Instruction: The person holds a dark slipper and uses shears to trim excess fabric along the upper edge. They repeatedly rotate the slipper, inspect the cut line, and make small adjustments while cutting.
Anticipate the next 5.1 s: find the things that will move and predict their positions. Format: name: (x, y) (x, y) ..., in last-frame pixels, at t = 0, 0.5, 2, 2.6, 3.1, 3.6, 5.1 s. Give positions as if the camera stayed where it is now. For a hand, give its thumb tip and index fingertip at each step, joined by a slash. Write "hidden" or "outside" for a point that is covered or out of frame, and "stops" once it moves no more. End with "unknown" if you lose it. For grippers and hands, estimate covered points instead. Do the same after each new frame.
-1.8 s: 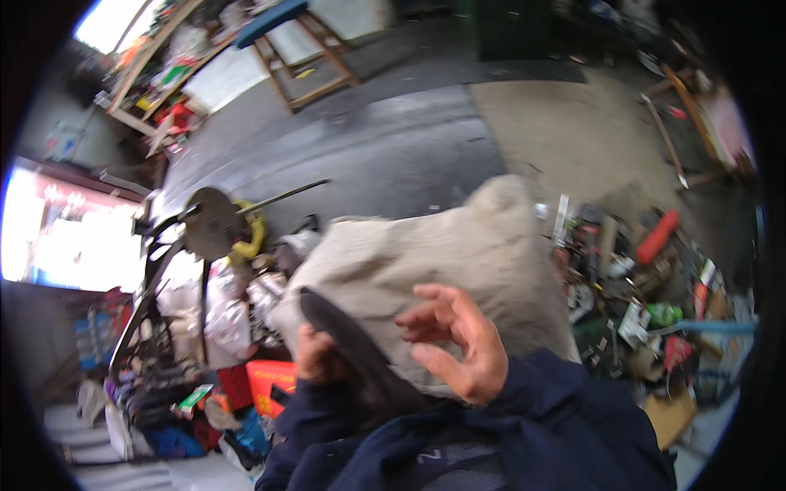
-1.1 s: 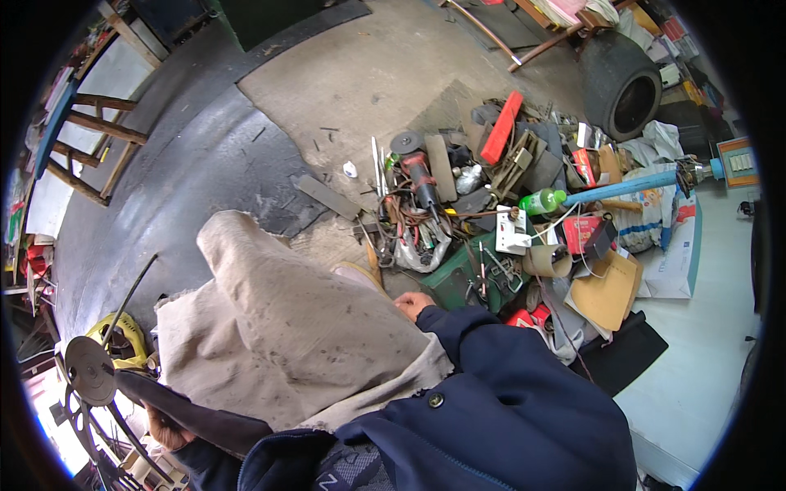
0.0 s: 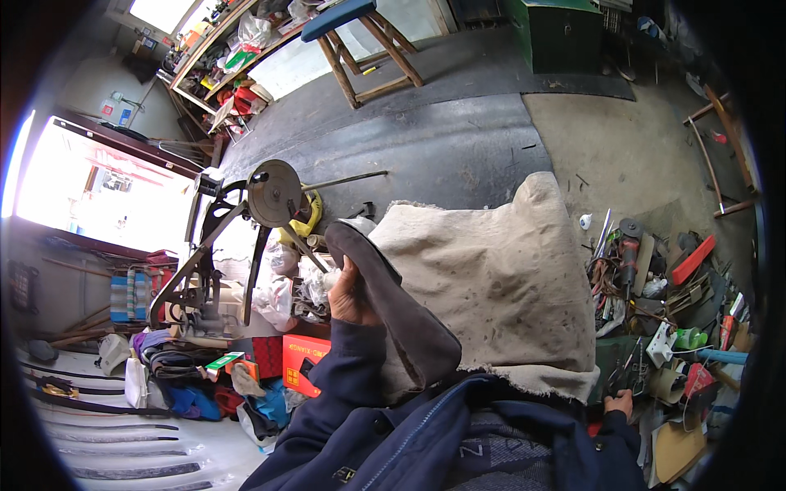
dark suede slipper: (395, 307) (396, 306) (393, 319) (401, 318) (410, 318) (412, 318) (424, 322)
black-handled metal shears: (619, 378) (640, 332) (454, 342) (455, 337) (457, 331) (458, 329) (466, 328)
left hand: (341, 261)/(359, 248) (340, 265)/(355, 250) (336, 274)/(351, 259) (346, 271)/(363, 258) (354, 268)/(371, 257) (357, 267)/(373, 255) (377, 272)/(391, 257)
right hand: (609, 401)/(620, 395) (626, 335)/(641, 316) (462, 368)/(462, 351) (459, 357)/(462, 344) (458, 348)/(461, 334) (451, 348)/(463, 331) (452, 342)/(471, 331)

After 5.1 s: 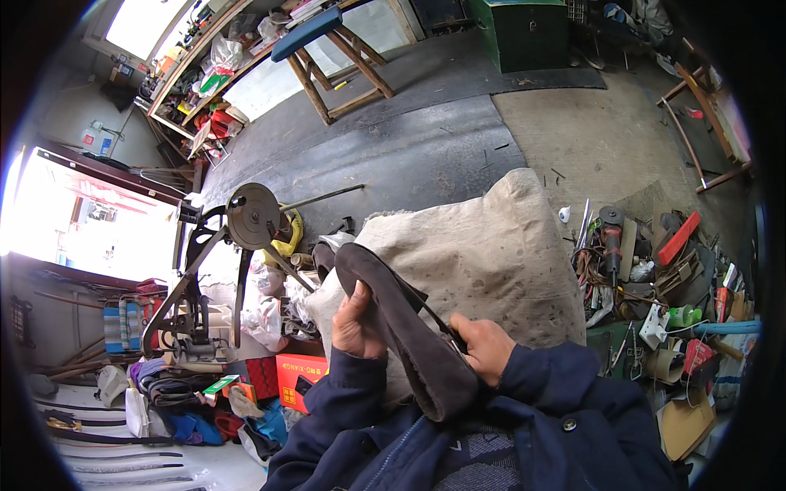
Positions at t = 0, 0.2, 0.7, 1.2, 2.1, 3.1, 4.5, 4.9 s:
dark suede slipper: (407, 330) (407, 329) (414, 331) (413, 330) (409, 340) (389, 327) (399, 318) (395, 323)
black-handled metal shears: (450, 333) (450, 332) (452, 329) (454, 329) (456, 275) (443, 345) (455, 345) (457, 355)
left hand: (356, 286)/(369, 270) (357, 285)/(371, 269) (364, 285)/(379, 271) (364, 282)/(380, 270) (364, 291)/(393, 291) (335, 288)/(349, 273) stops
right hand: (436, 347)/(454, 335) (437, 348)/(455, 337) (439, 343)/(456, 331) (440, 340)/(457, 332) (426, 303)/(429, 306) (432, 362)/(438, 348) (434, 360)/(440, 349) (436, 364)/(442, 353)

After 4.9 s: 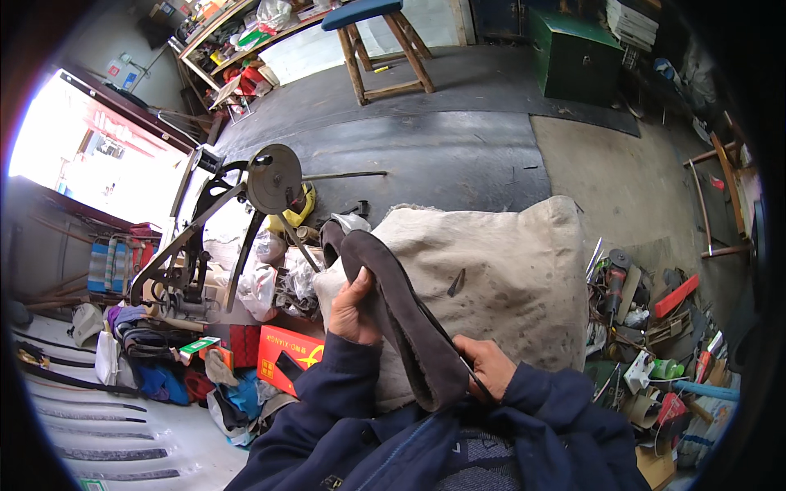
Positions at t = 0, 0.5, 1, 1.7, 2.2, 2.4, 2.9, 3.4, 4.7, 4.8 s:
dark suede slipper: (409, 319) (407, 321) (406, 319) (405, 320) (407, 320) (409, 322) (413, 326) (411, 326) (423, 334) (423, 335)
black-handled metal shears: (464, 362) (463, 362) (461, 359) (460, 359) (462, 360) (460, 355) (453, 346) (455, 343) (457, 334) (457, 334)
left hand: (359, 270)/(373, 257) (361, 272)/(375, 259) (360, 271)/(374, 259) (360, 271)/(374, 259) (362, 272)/(378, 262) (367, 274)/(381, 263) (369, 274)/(384, 265) (373, 275)/(388, 268) (390, 281)/(406, 274) (390, 281)/(406, 274)
right hand: (443, 368)/(448, 358) (442, 366)/(449, 361) (443, 365)/(450, 360) (446, 365)/(451, 365) (443, 363)/(446, 361) (442, 363)/(447, 359) (443, 359)/(453, 350) (442, 352)/(458, 349) (447, 343)/(461, 338) (447, 344)/(461, 338)

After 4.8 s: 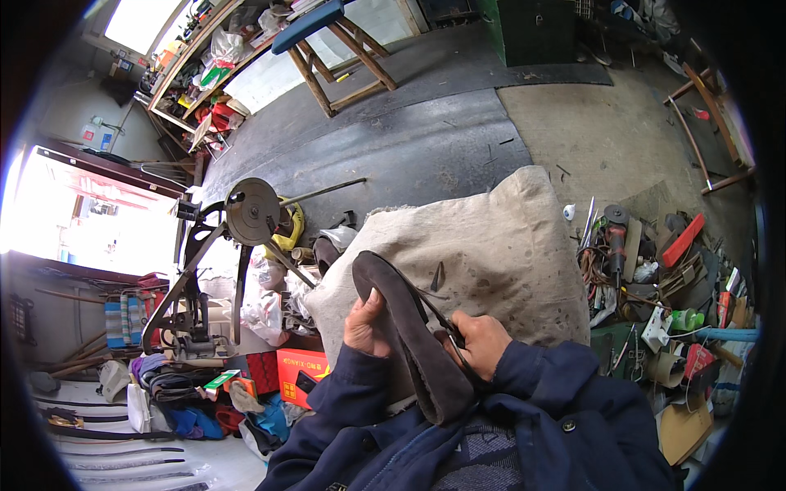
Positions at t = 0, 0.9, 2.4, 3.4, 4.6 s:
dark suede slipper: (414, 335) (371, 336) (401, 345) (406, 323) (483, 300)
black-handled metal shears: (448, 329) (650, 278) hidden hidden hidden
left hand: (371, 289)/(386, 280) (318, 294)/(337, 279) (345, 312)/(377, 291) (365, 295)/(380, 279) (379, 275)/(433, 267)
right hand: (438, 341)/(454, 332) (623, 283)/(620, 286) (413, 315)/(399, 321) (403, 349)/(414, 308) (478, 295)/(472, 297)

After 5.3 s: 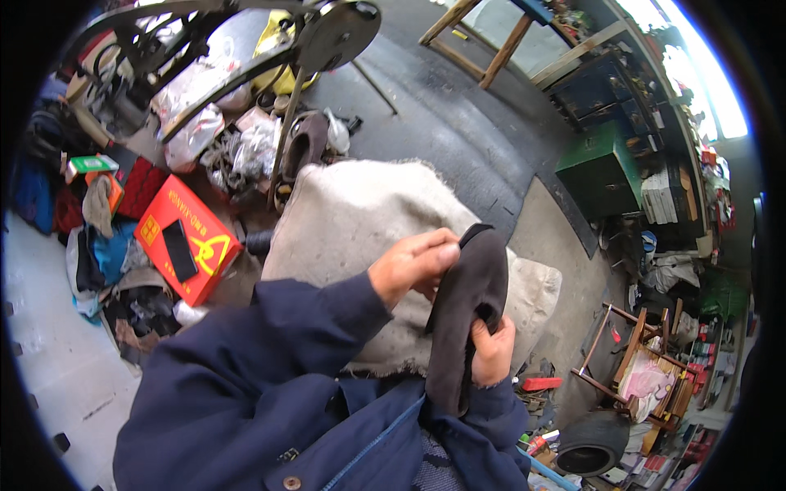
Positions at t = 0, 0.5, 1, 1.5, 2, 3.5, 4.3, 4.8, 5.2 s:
dark suede slipper: (464, 309) (441, 310) (432, 310) (437, 320) (435, 323) (437, 312) (466, 328) stops
left hand: (454, 250)/(468, 254) (426, 289)/(438, 259) (413, 275)/(423, 252) (404, 268)/(421, 247) (409, 266)/(423, 249) (408, 248)/(435, 257) (450, 269)/(469, 261) stops
right hand: (469, 314)/(468, 301) (444, 341)/(464, 320) (432, 341)/(453, 321) (437, 349)/(464, 316) (451, 333)/(465, 292) (443, 339)/(458, 302) (474, 337)/(452, 325) (472, 336)/(454, 325) (477, 332)/(457, 322)

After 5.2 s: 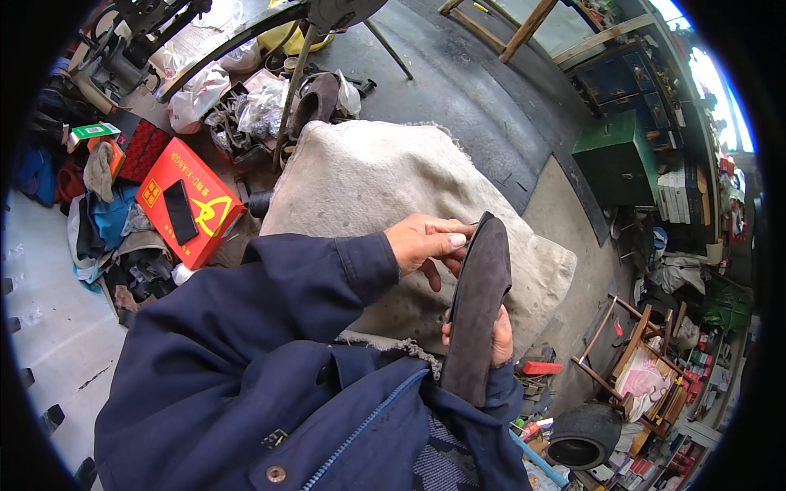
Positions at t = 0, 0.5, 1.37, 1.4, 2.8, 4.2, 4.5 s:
dark suede slipper: (478, 304) (464, 289) (440, 293) (440, 293) (473, 295) stops
left hand: (463, 237)/(480, 233) (457, 248)/(470, 229) (412, 231)/(440, 216) (414, 231)/(437, 220) (464, 226)/(480, 242) (458, 265)/(448, 275) (459, 264)/(450, 273)
right hand: (485, 309)/(464, 296) (460, 308)/(473, 277) (440, 353)/(469, 285) (440, 352)/(470, 283) (478, 305)/(456, 297) stops

